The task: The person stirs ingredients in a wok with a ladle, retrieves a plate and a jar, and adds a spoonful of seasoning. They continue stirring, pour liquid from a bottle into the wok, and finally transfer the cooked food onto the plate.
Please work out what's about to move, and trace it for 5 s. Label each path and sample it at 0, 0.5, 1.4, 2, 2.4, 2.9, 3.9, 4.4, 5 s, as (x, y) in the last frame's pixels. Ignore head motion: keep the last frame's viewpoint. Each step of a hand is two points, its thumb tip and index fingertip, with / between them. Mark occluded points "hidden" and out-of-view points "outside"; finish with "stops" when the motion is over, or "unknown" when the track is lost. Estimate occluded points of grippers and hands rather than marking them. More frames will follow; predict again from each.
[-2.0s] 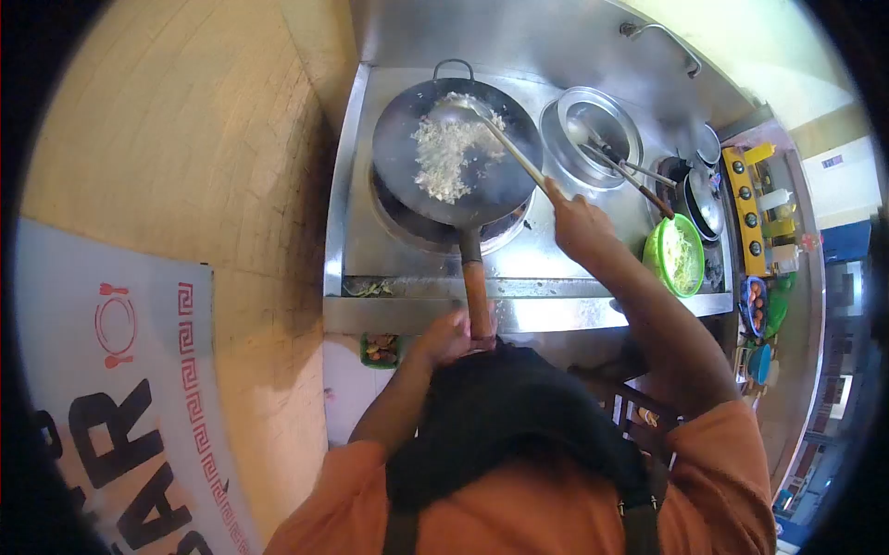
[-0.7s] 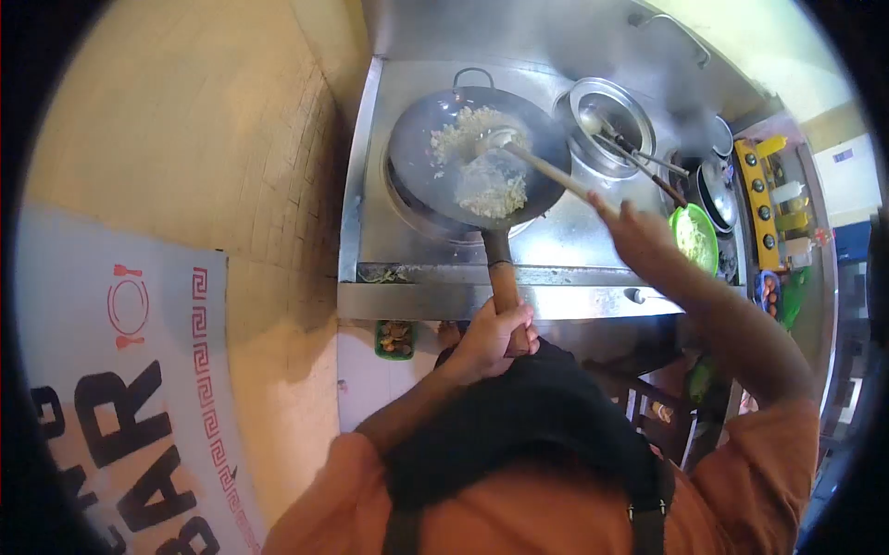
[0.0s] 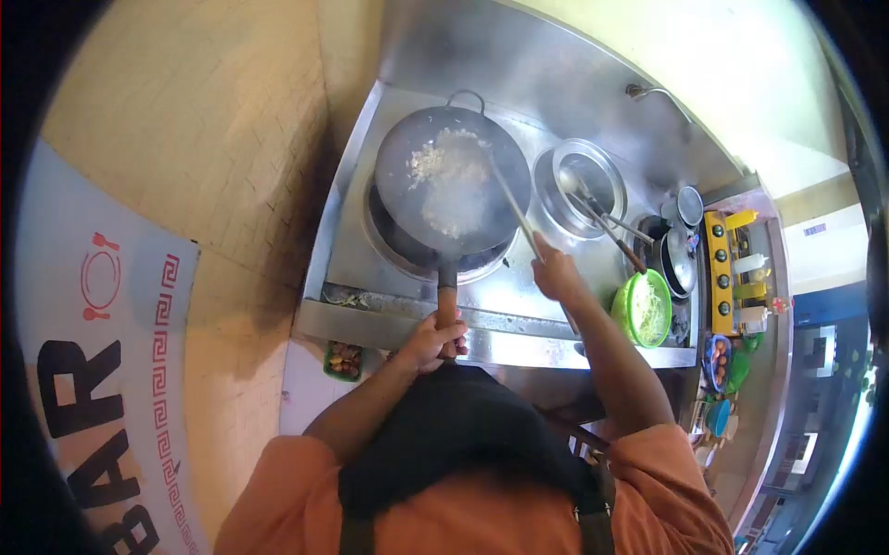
long steel ladle: (517, 211) (514, 257) (483, 258) (521, 256) (503, 245) (509, 240) (536, 287) (548, 309) hidden
left hand: (461, 321)/(459, 311) (455, 304)/(462, 304) (472, 318)/(467, 325) (478, 318)/(473, 319) (460, 313)/(457, 307) (461, 313)/(457, 306) (470, 305)/(465, 317) (512, 393)/(512, 393) (622, 478)/(616, 468)
right hand: (540, 257)/(541, 226) (536, 285)/(529, 279) (509, 316)/(507, 274) (557, 308)/(548, 270) (526, 287)/(525, 255) (522, 268)/(520, 257) (495, 261)/(496, 248) (552, 450)/(545, 436) (581, 547)/(573, 551)

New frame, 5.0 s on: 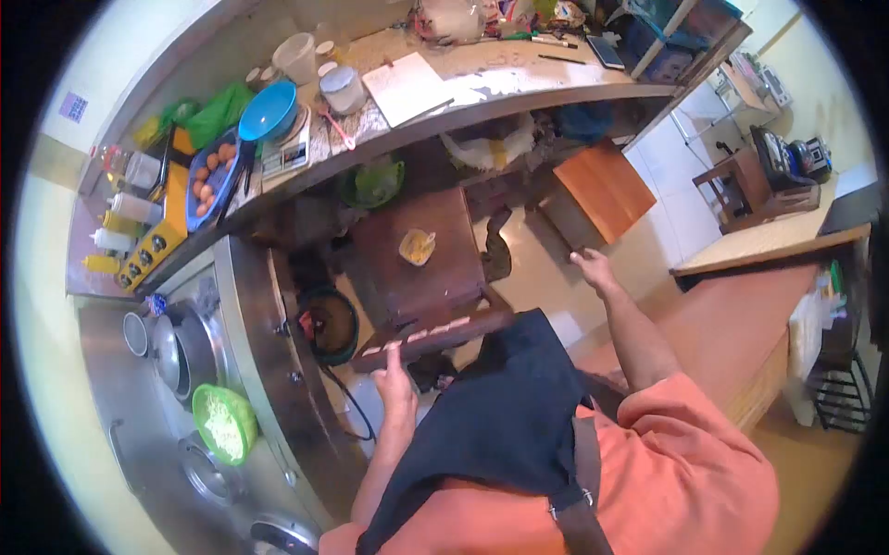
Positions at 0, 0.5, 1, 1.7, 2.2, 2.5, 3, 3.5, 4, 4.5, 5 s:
white plate: hidden hidden hidden hidden (594, 170) (519, 106) (484, 80) (484, 77) stops
left hand: (392, 349)/(386, 349) (356, 343)/(349, 354) (351, 344)/(361, 333) (359, 313)/(369, 313) (349, 350)/(348, 356) (357, 351)/(342, 369) (355, 342)/(337, 364) (461, 158)/(445, 154) (474, 101)/(472, 105) (482, 108)/(467, 115) (451, 443)/(451, 397)
right hand: (570, 254)/(584, 248) (551, 117)/(558, 116) (559, 138)/(566, 137) (565, 122)/(575, 121) (629, 173)/(624, 164) (561, 121)/(559, 106) (512, 92)/(518, 85) (501, 83)/(504, 79) (521, 106)/(527, 108) (583, 231)/(597, 247) (431, 291)/(423, 270)

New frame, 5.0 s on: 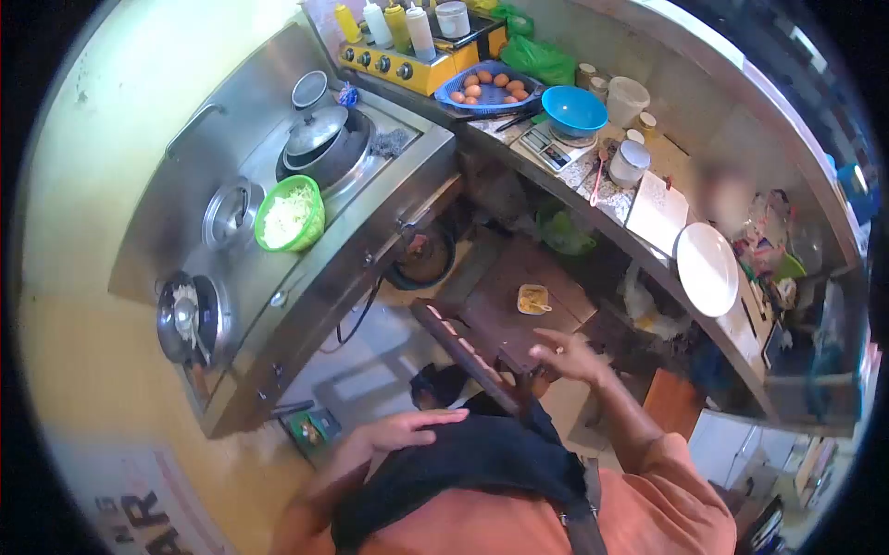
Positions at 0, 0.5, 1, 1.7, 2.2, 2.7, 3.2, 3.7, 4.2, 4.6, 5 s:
clear seasoning jar: (628, 164) (628, 164) (628, 164) (484, 199) (451, 247) (415, 227) (334, 196) (265, 245) (196, 341) (188, 354) (183, 397)
clear jar lid: (633, 155) (633, 155) (633, 155) (483, 131) (424, 160) (620, 142) hidden hidden hidden hidden hidden
pink plastic spoon: (599, 176) (599, 176) (599, 176) (599, 176) (599, 176) (599, 176) (435, 174) (212, 212) (167, 338) (159, 350) (171, 336)
dark wooden chair: (503, 322) (506, 325) (496, 284) (496, 284) (496, 284) (496, 284) (496, 284) (496, 284) hidden hidden hidden
left hand: (435, 441)/(464, 416) (333, 441)/(337, 431) (312, 355)/(318, 350) (442, 130)/(462, 131) (454, 153)/(475, 174) (421, 158)/(444, 174) (322, 140)/(359, 138) (202, 238)/(223, 219) (155, 351)/(161, 336) (157, 365)/(160, 349) (164, 406)/(167, 393)
right hand: (533, 352)/(540, 331) (511, 400)/(511, 366) (609, 195)/(648, 178) (463, 131)/(485, 110) (428, 176)/(401, 153) (607, 141)/(637, 137) (601, 169)/(609, 167) (223, 198)/(217, 195) (166, 329)/(164, 329) (157, 343)/(156, 343) (169, 332)/(170, 331)

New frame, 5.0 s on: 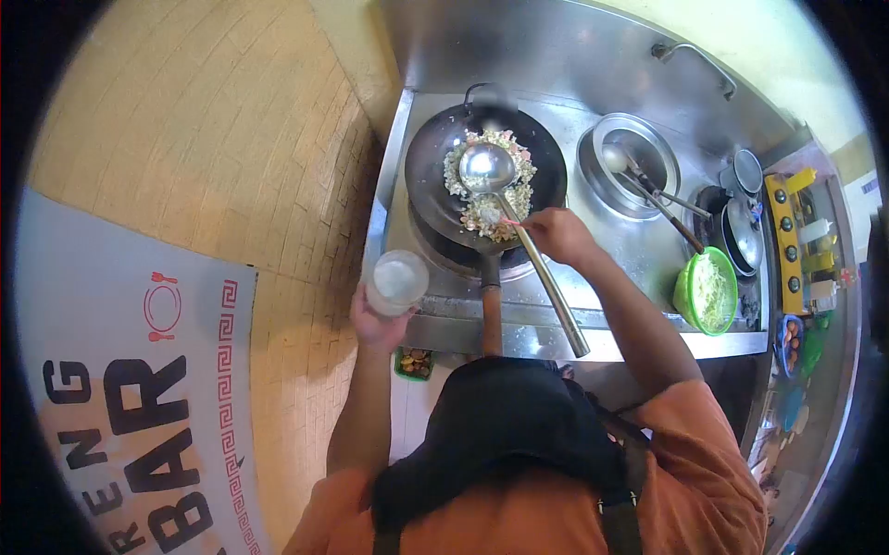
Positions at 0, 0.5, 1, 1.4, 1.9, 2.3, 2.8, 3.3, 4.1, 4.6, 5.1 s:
clear seasoning jar: (397, 283) (420, 295) (469, 282) (468, 277) (467, 272) (468, 268) (462, 261) (373, 287) (787, 365) (784, 395) (757, 403)
clear jar lid: hidden hidden hidden hidden hidden hidden hidden hidden hidden (772, 453) (785, 419)
pink plastic spoon: (508, 222) (448, 285) (496, 301) (508, 297) (505, 290) (501, 284) (503, 274) (500, 204) (757, 451) (772, 436) (772, 436)
left hand: (360, 280)/(386, 263) (378, 286)/(407, 268) (426, 255)/(453, 239) (424, 253)/(455, 239) (424, 249)/(454, 233) (425, 244)/(455, 230) (420, 243)/(451, 227) (338, 287)/(362, 269) (740, 316)/(742, 307) (780, 370)/(773, 380) (770, 394)/(763, 411)
right hand: (530, 228)/(523, 222) (506, 293)/(484, 280) (532, 306)/(520, 297) (540, 306)/(529, 298) (536, 300)/(524, 290) (533, 294)/(522, 286) (538, 290)/(526, 282) (527, 221)/(512, 206) (750, 452)/(752, 451) (769, 453)/(769, 454) (783, 421)/(790, 411)

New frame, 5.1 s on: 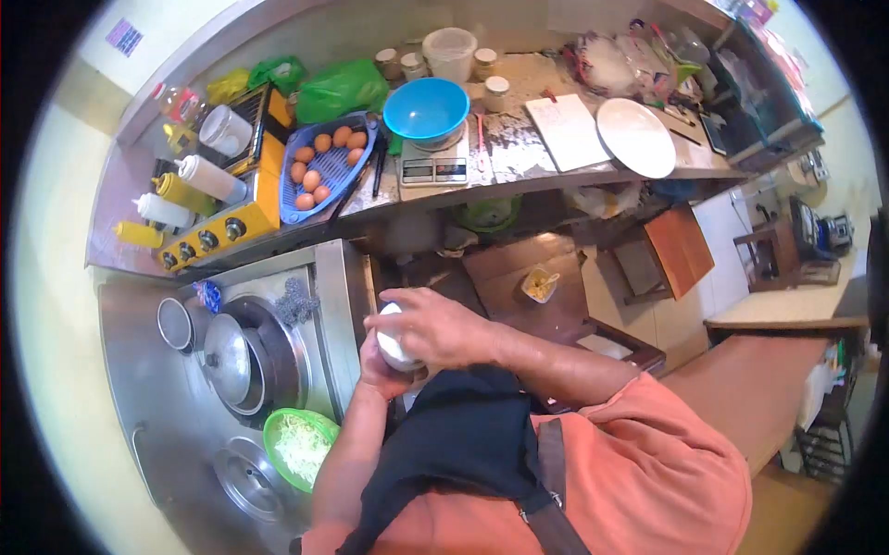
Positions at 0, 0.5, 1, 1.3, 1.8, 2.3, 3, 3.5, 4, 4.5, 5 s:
clear seasoning jar: (399, 340) (386, 313) (445, 241) (483, 200) hidden hidden hidden hidden hidden hidden hidden
clear jar lid: (396, 336) (396, 296) (479, 217) (510, 181) hidden hidden hidden hidden hidden hidden hidden
left hand: (376, 316)/(411, 312) (348, 285)/(393, 281) (446, 273)/(404, 212) (492, 222)/(450, 171) (380, 551)/(398, 510) outside outside outside outside stops
right hand: (403, 336)/(377, 318) (387, 321)/(371, 264) (464, 220)/(457, 183) (496, 176)/(494, 152) (472, 109)/(479, 92) outside outside outside outside outside outside

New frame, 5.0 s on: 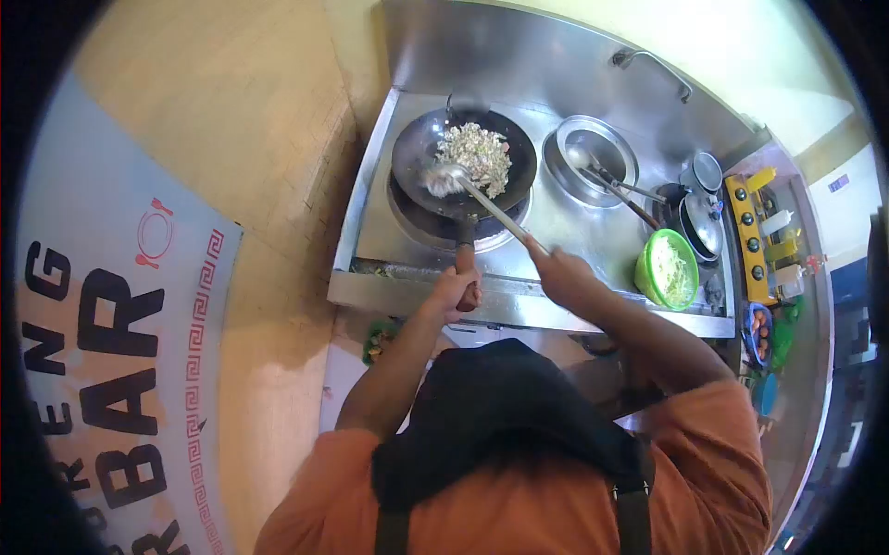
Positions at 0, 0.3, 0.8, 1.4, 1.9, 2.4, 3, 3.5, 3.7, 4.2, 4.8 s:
black wok with wooden handle: (464, 165) (465, 169) (461, 163) (462, 168) (464, 171) (460, 163) (456, 161) (458, 166) (459, 161) (471, 157) (569, 180)
long steel ladle: (500, 216) (560, 189) (517, 191) (515, 179) (548, 189) (519, 182) (506, 176) (523, 218) (513, 211) (527, 183) (562, 226)
left hand: (485, 270)/(482, 270) (497, 260)/(494, 267) (487, 269)/(482, 269) (501, 265)/(498, 269) (506, 273)/(501, 276) (481, 275)/(477, 271) (477, 273)/(471, 271) (491, 268)/(487, 266) (487, 272)/(483, 269) (480, 275)/(475, 268) (565, 301)/(554, 298)
right hand: (547, 263)/(530, 228) (638, 222)/(602, 193) (545, 230)/(540, 206) (557, 225)/(545, 195) (619, 218)/(586, 195) (543, 217)/(540, 196) (539, 218)/(534, 197) (561, 253)/(552, 233) (559, 263)/(548, 231) (571, 231)/(557, 200) (757, 276)/(757, 270)

